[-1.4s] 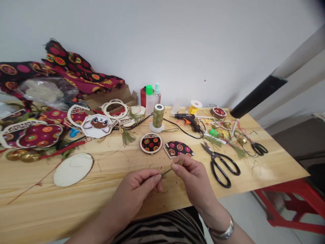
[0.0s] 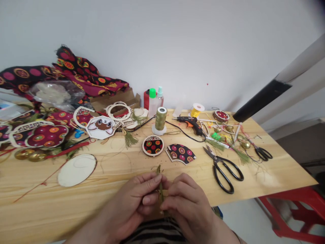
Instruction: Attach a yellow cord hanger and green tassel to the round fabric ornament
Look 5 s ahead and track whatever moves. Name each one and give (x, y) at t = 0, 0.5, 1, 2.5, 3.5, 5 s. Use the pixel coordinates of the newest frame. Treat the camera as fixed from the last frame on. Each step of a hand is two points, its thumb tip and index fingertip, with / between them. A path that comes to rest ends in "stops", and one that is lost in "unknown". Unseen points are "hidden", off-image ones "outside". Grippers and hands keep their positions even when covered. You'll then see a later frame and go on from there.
green thread tassel: (160, 190) (154, 189) (152, 189) (147, 204) (150, 184) (143, 205)
large black scissors: (222, 168) (222, 168) (222, 168) (220, 168) (176, 199) (185, 220)
left hand: (164, 178)/(167, 185) (158, 168)/(159, 170) (157, 163)/(158, 169) (154, 175)/(158, 178) (154, 181)/(161, 188) (144, 168)/(147, 170)
right hand: (170, 202)/(161, 211) (160, 215)/(157, 226) (155, 223)/(156, 232) (228, 177)/(227, 164) (171, 214)/(169, 196) (191, 240)/(189, 233)

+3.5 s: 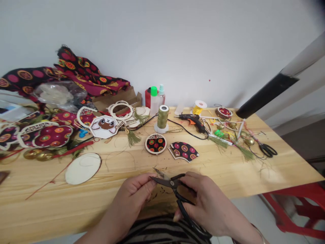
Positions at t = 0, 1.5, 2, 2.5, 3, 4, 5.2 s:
green thread tassel: (153, 182) (148, 202) (147, 201) (146, 198) (140, 200) (143, 198) (147, 193)
large black scissors: (180, 195) (189, 216) (218, 162) stops
left hand: (158, 178)/(165, 185) (148, 166)/(151, 168) (148, 164)/(151, 167) (147, 159)/(151, 159) (144, 161)/(147, 161) (139, 157)/(154, 159) (153, 169)/(156, 164)
right hand: (175, 210)/(173, 192) (195, 235)/(194, 228) (216, 163)/(218, 163) (177, 174)/(173, 178) (160, 175)/(160, 179) (153, 166)/(158, 176) (152, 169)/(151, 174)

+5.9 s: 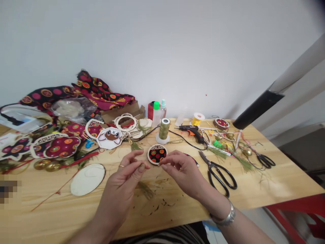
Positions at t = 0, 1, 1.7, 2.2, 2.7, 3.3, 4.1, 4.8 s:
green thread tassel: (142, 185) (144, 145) (137, 144) (138, 126) (124, 142) (120, 164) (144, 170) (153, 167)
left hand: (145, 165)/(149, 169) (141, 135)/(138, 123) (126, 135)/(126, 133) (120, 116)/(124, 116) (101, 118)/(109, 124) (117, 140)/(124, 142) (146, 148)/(148, 135) (154, 150)/(155, 139)
right hand: (164, 165)/(159, 165) (150, 138)/(135, 145) (146, 151)/(142, 138) (149, 125)/(142, 117) (166, 87)/(166, 82) (227, 169)/(209, 147) (174, 149)/(165, 145) (151, 187)/(147, 153)

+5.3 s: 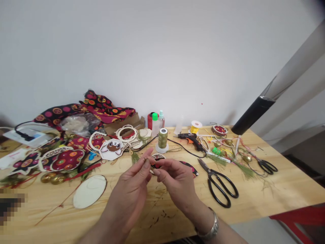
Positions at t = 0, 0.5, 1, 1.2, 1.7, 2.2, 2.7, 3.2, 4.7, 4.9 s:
green thread tassel: (152, 171) (151, 172) (151, 173) (153, 174) (155, 173) (162, 178) (160, 185) (158, 186) (155, 191) (157, 197)
left hand: (152, 157)/(155, 151) (149, 159)/(155, 161) (149, 160)/(154, 161) (151, 161)/(155, 157) (148, 163)/(155, 158) (154, 188)/(168, 169) (153, 187)/(168, 171) (148, 188)/(160, 182) (159, 169)/(168, 165) (163, 175)/(171, 188)
right hand: (153, 172)/(153, 166) (152, 171)/(153, 177) (152, 171)/(152, 176) (156, 165)/(153, 184) (155, 171)/(160, 182) (159, 173)/(165, 185) (159, 179)/(159, 190) (161, 183)/(155, 190) (166, 180)/(162, 193) (167, 178)/(167, 196)

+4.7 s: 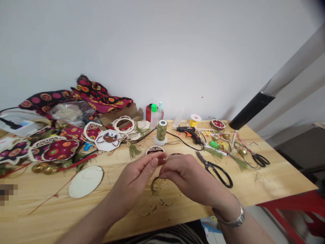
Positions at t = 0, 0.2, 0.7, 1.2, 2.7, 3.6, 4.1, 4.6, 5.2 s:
green thread tassel: (154, 182) (155, 187) (147, 200) (140, 191) (140, 172) (143, 180) (143, 180) (131, 172) (132, 169)
large black scissors: (215, 169) (215, 169) (215, 169) (209, 173) (175, 196) (179, 189) (180, 190) (205, 181) (220, 175)
left hand: (158, 160)/(167, 156) (162, 166)/(170, 178) (165, 174)/(166, 178) (152, 171)/(155, 177) (142, 168)/(137, 181) (147, 174)/(146, 184) (146, 173)/(147, 181) (132, 161)/(133, 165) (134, 163)/(136, 166)
right hand: (165, 170)/(161, 183) (166, 169)/(165, 186) (165, 169)/(160, 177) (203, 163)/(200, 161) (189, 189)/(161, 218) (187, 190)/(167, 206) (183, 189)/(172, 205) unknown

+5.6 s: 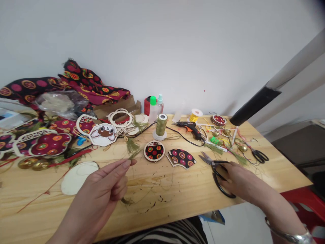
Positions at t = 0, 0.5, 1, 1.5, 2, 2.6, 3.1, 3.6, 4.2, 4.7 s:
green thread tassel: (130, 165) (133, 166) (135, 166) (143, 168) (144, 164) (148, 164) (149, 166) stops
thin yellow cord: (142, 180) (142, 180) (142, 180) (152, 183) (158, 175) (148, 175) (148, 175) (148, 176) (152, 178) (156, 174)
left hand: (130, 161)/(132, 164) (132, 164)/(136, 165) (134, 164)/(137, 167) (145, 162)/(146, 167) (149, 158)/(149, 164) (150, 161)/(153, 165) (151, 161)/(152, 170) (152, 162)/(153, 170) (152, 164)/(151, 174) (153, 165)/(153, 172)
right hand: (222, 174)/(224, 177) (183, 168)/(177, 164) (179, 172)/(175, 178) (164, 180)/(161, 188) (167, 168)/(166, 173) (156, 179)/(154, 185) (155, 184)/(154, 190) (155, 186)/(154, 192) (156, 182)/(154, 184) (160, 169)/(160, 168)

